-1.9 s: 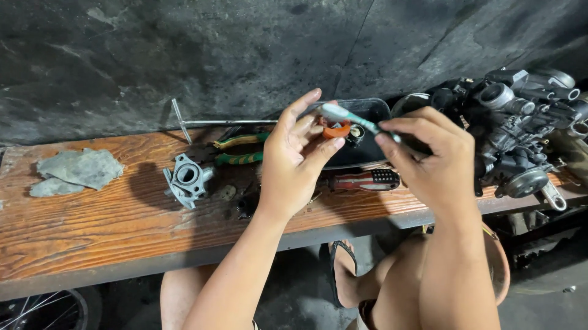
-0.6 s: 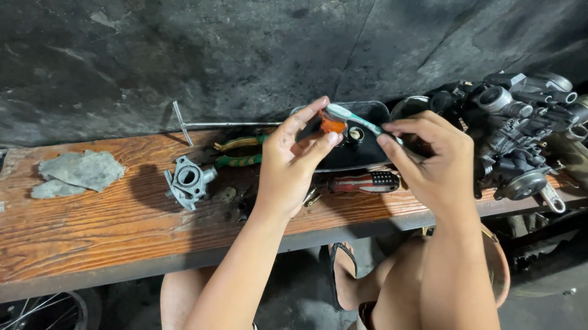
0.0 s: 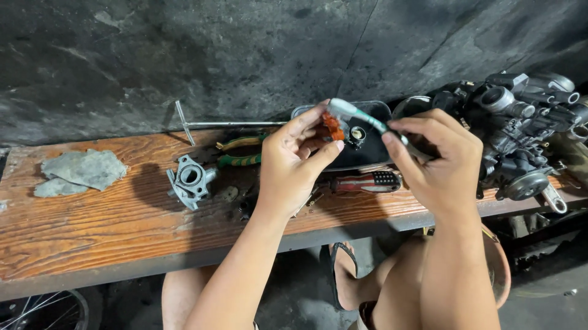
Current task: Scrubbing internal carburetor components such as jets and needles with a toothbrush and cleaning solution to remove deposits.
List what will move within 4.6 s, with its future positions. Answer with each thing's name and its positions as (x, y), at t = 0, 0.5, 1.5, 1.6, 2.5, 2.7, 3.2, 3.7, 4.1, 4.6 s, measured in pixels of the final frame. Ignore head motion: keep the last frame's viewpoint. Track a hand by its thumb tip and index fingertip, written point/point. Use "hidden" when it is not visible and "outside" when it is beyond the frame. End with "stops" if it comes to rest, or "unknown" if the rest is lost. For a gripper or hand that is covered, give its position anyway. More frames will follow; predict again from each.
green and white toothbrush: (381, 127) (394, 131) (383, 143) (382, 141) (395, 129) (392, 126) (371, 126) (350, 136) (350, 142) (349, 154)
orange carburetor float: (333, 126) (331, 125) (335, 130) (337, 130) (327, 124) (322, 123) (290, 168) (284, 196) (284, 202) (284, 202)
left hand: (341, 144)/(330, 103) (339, 142)/(329, 106) (339, 149)/(337, 108) (345, 149)/(338, 111) (340, 140)/(324, 106) (337, 138)/(322, 102) (301, 186)/(291, 157) (285, 214)/(271, 202) (271, 158)/(272, 138) (291, 157)/(289, 144)
right hand: (387, 131)/(392, 124) (399, 134)/(405, 130) (389, 146)/(386, 142) (385, 146)/(389, 138) (393, 132)/(402, 122) (393, 128)/(399, 120) (376, 128)/(380, 122) (356, 141)/(359, 131) (356, 146)/(358, 137) (350, 156)/(352, 148)

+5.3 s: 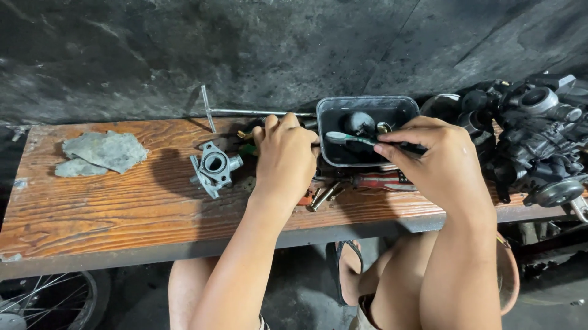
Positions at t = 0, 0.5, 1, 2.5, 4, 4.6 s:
green and white toothbrush: (377, 144) (377, 148) (376, 148) (378, 148) (405, 135) (402, 139)
dark cylindrical throttle slide with needle: hidden hidden hidden (311, 130) (344, 122) (345, 117)
left hand: (308, 150)/(317, 143) (313, 146)/(320, 153) (302, 140)/(302, 146) (316, 143)/(299, 138) (356, 132)/(350, 119) (354, 123)/(344, 118)
right hand: (379, 147)/(381, 137) (378, 151)/(380, 144) (379, 150)/(381, 141) (380, 150)/(382, 145) (405, 138)/(412, 130) (403, 141)/(408, 133)

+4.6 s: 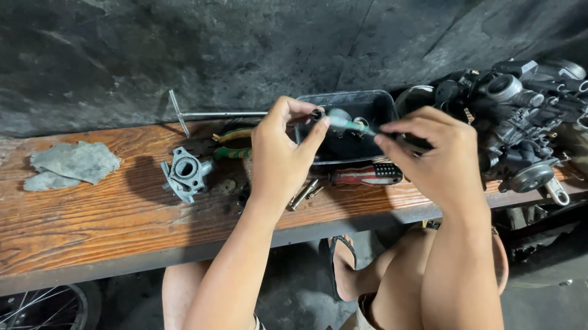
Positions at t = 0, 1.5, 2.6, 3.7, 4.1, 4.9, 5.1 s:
green and white toothbrush: (377, 134) (386, 118) (378, 130) (380, 129) (380, 128) (387, 123) (380, 132)
dark cylindrical throttle slide with needle: (317, 115) (328, 122) (327, 127) (327, 122) (327, 121) (325, 120) (326, 125)
left hand: (327, 120)/(316, 116) (333, 130)/(331, 121) (336, 132)/(328, 125) (330, 126)/(330, 116) (323, 125)/(332, 114) (333, 129)/(326, 115) (332, 130)/(333, 116)
right hand: (378, 136)/(381, 127) (387, 120)/(393, 110) (378, 133)/(385, 126) (381, 132)/(387, 123) (382, 132)/(387, 123) (386, 126)/(394, 117) (380, 135)/(387, 126)

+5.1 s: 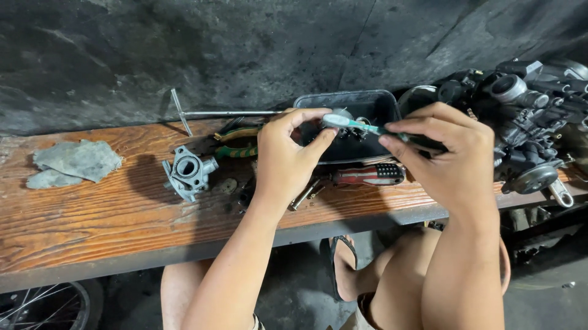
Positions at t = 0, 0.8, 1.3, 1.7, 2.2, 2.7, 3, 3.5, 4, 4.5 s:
green and white toothbrush: (381, 132) (382, 129) (383, 136) (379, 130) (385, 129) (391, 125) (390, 118) (386, 127) (389, 120) (388, 125)
dark cylindrical throttle slide with needle: (326, 125) (324, 125) (315, 114) (322, 118) (327, 120) (330, 114) (331, 112) (327, 113) (329, 116) (328, 120)
left hand: (333, 129)/(334, 115) (336, 130)/(335, 117) (322, 119)/(324, 106) (327, 122)/(331, 105) (333, 127)/(324, 115) (330, 121)/(340, 112) (326, 119)/(343, 125) (329, 120)/(346, 124) (335, 125)/(324, 118) (336, 128)/(319, 128)
right hand: (381, 135)/(388, 126) (380, 131)/(388, 124) (384, 139)/(388, 129) (382, 134)/(383, 123) (391, 133)/(394, 125) (390, 130)/(398, 118) (391, 120)/(398, 111) (385, 132)/(392, 121) (390, 121)/(395, 113) (388, 129)/(396, 121)

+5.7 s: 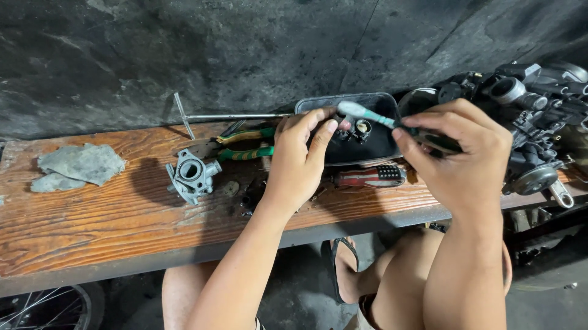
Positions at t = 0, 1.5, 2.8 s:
left hand: (333, 120)/(346, 118) (330, 121)/(341, 118) (330, 123)/(329, 119)

